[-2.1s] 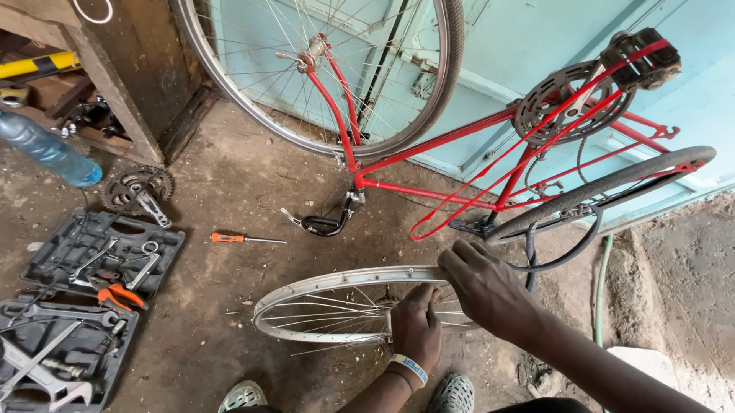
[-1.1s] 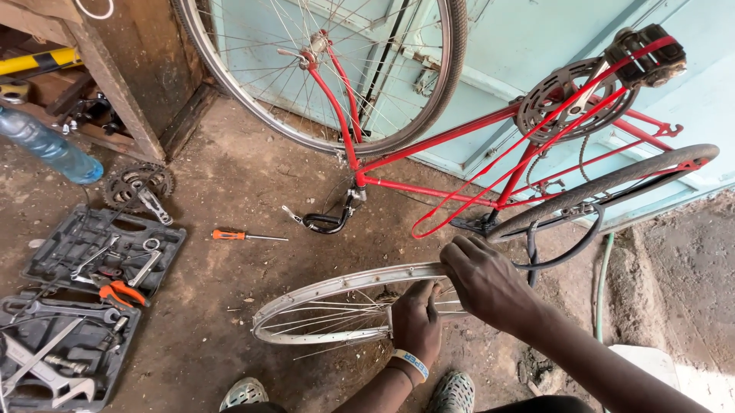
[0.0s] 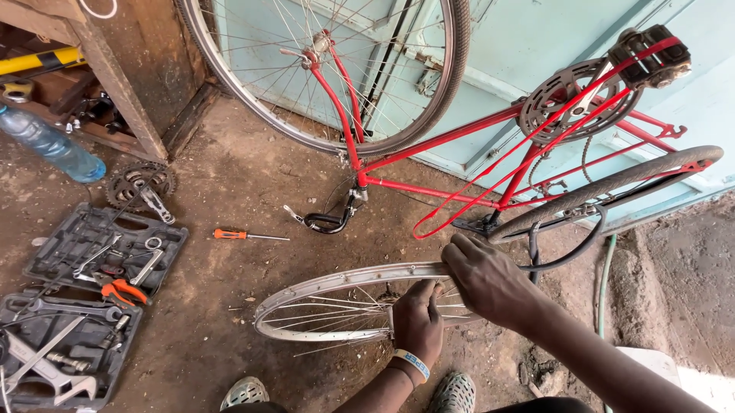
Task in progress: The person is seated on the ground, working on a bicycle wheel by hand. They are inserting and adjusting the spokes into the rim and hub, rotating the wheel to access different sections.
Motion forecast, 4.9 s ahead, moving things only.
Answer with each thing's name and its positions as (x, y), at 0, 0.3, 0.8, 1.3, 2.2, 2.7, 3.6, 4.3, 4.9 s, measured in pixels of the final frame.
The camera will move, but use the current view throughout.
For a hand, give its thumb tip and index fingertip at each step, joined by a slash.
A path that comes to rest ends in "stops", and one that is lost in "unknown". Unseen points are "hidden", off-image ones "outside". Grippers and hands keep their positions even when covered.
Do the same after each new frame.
silver spoked bicycle wheel without tyre: (382, 303) (383, 302) (382, 301) (383, 301) (384, 302) (386, 298) (383, 295) (387, 294) (393, 284)
left hand: (432, 293)/(444, 290) (432, 291)/(445, 288) (432, 291)/(444, 289) (432, 288)/(445, 287) (435, 290)/(445, 290) (441, 281)/(440, 290) (438, 278)/(436, 283) (435, 278)/(432, 278) (429, 263)/(431, 261)
right hand: (442, 266)/(449, 269) (443, 267)/(446, 265) (447, 261)/(444, 262) (454, 260)/(444, 261) (432, 268)/(450, 267) (472, 250)/(473, 250) (458, 265)/(463, 252) (458, 252)/(456, 252) (487, 238)/(482, 237)

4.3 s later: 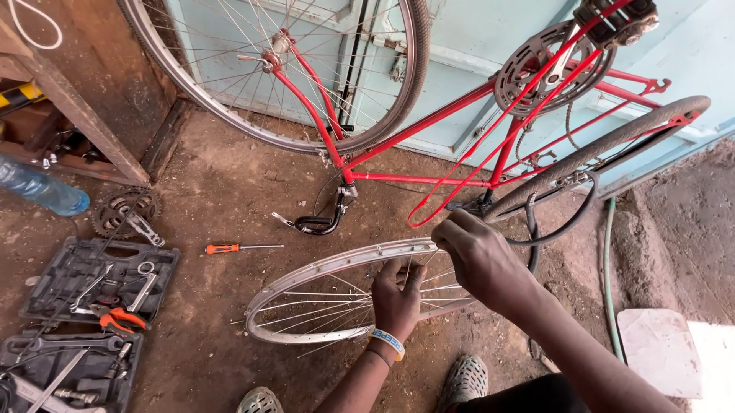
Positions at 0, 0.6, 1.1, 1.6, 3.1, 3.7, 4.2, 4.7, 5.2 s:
silver spoked bicycle wheel without tyre: (373, 291) (379, 281) (414, 263) (415, 267) (422, 264) (418, 266) (409, 265) (385, 274) (384, 274)
left hand: (422, 268)/(420, 269) (412, 254)/(416, 252) (413, 238)/(403, 240) (425, 261)/(425, 255) (432, 246)/(425, 272) (432, 251)/(428, 274) (432, 258)/(442, 269) stops
right hand: (437, 241)/(435, 242) (468, 222)/(463, 222) (460, 207)/(459, 206) (483, 208)/(476, 212) (476, 206)/(470, 207) (470, 212)/(466, 213) (482, 229)/(475, 220) (456, 240)/(448, 240) (454, 239)/(444, 240)

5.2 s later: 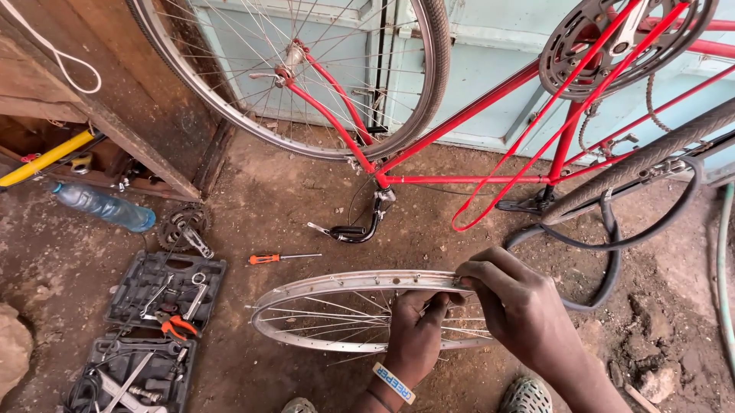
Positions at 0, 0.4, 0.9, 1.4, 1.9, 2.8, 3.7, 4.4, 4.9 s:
silver spoked bicycle wheel without tyre: (390, 313) (393, 313) (396, 313) (393, 312) (399, 310) (400, 309) (396, 306) (380, 301) (417, 319)
left hand: (446, 290)/(464, 302) (454, 295)/(471, 309) (455, 292)/(469, 308) (447, 292)/(465, 295) (448, 290)/(466, 291) (446, 288)/(462, 294) (428, 276)/(433, 277) (405, 283)/(389, 319) (423, 341)/(420, 346)
right hand: (469, 277)/(457, 277) (464, 281)/(475, 293) (459, 270)/(476, 292) (462, 276)/(459, 276) (454, 270)/(469, 284) (447, 271)/(468, 284) (478, 252)/(479, 255) (444, 281)/(453, 236) (441, 278)/(439, 232)

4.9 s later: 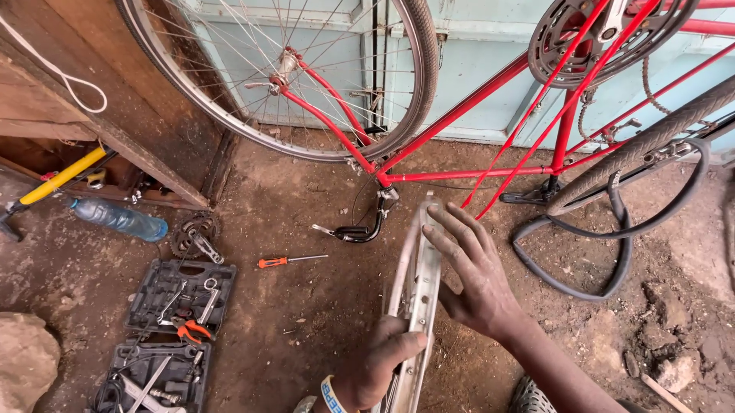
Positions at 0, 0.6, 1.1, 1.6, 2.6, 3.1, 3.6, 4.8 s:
silver spoked bicycle wheel without tyre: (411, 315) (411, 290) (417, 274) (407, 276) (393, 274) (374, 282) (349, 297) (355, 304)
left hand: (419, 337)/(418, 342) (364, 288)/(369, 259) (364, 265)/(345, 255) (370, 251)/(387, 257) (401, 263)/(415, 267) (407, 265)/(422, 267) (400, 272)/(414, 278) (409, 272)/(422, 284)
right hand: (433, 275)/(425, 230) (458, 257)/(471, 257) (478, 244)/(486, 244) (486, 250)/(491, 251) (447, 266)/(456, 255) (430, 254)/(447, 256) (396, 255)/(412, 229) (410, 262)/(425, 262)

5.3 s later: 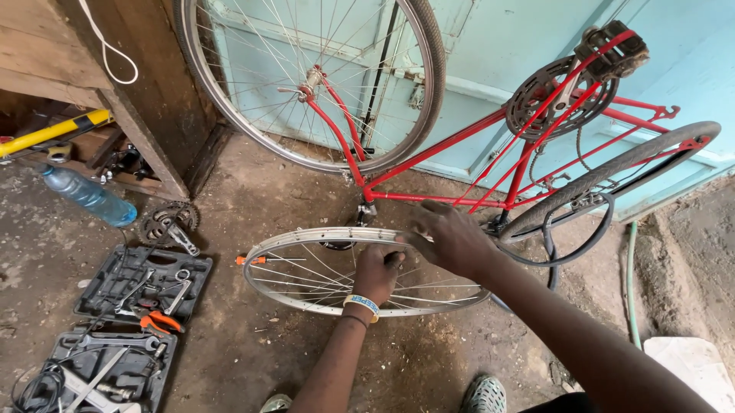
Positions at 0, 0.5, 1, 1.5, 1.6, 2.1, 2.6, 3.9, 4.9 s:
left hand: (399, 256)/(402, 259) (406, 254)/(404, 264) (406, 264)/(415, 267) (429, 285)/(427, 287) (427, 283)/(426, 287) (431, 270)/(424, 278) (427, 272)/(422, 279) (420, 269)/(417, 272) (419, 271)/(414, 274)
right hand: (410, 240)/(414, 231) (414, 239)/(408, 244) (488, 238)/(479, 238) (492, 251)/(485, 243) (508, 262)/(503, 253) (467, 272)/(468, 253) (459, 251)/(468, 266) (448, 248)/(457, 252) (454, 252)/(454, 254)

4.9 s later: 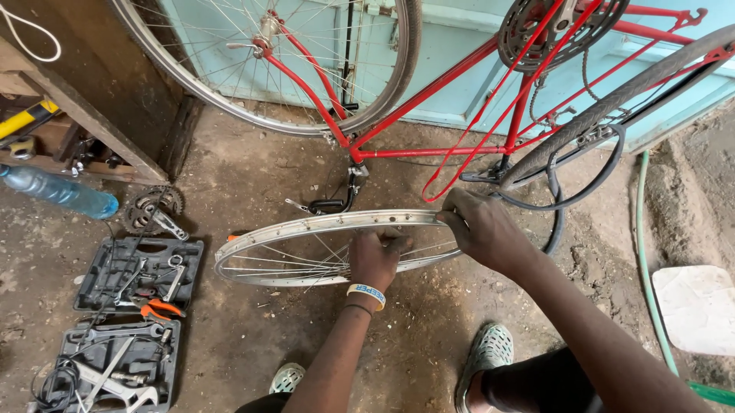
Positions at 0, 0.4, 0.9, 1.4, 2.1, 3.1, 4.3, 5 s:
silver spoked bicycle wheel without tyre: (347, 249) (347, 250) (348, 249) (356, 249) (361, 247) (359, 244) (369, 237) (384, 232)
left hand: (409, 237)/(404, 240) (410, 237)/(405, 241) (412, 237)/(406, 242) (412, 240)/(405, 245) (399, 238)/(392, 242) (418, 232)/(400, 232) (377, 245)/(387, 224) (358, 253)/(365, 262)
right hand: (443, 214)/(443, 217) (441, 227)/(447, 209) (447, 210)/(444, 207) (473, 217)/(471, 223) (471, 223)/(472, 231) (464, 217)/(466, 230) (440, 224)/(452, 213) (459, 217)/(472, 222)

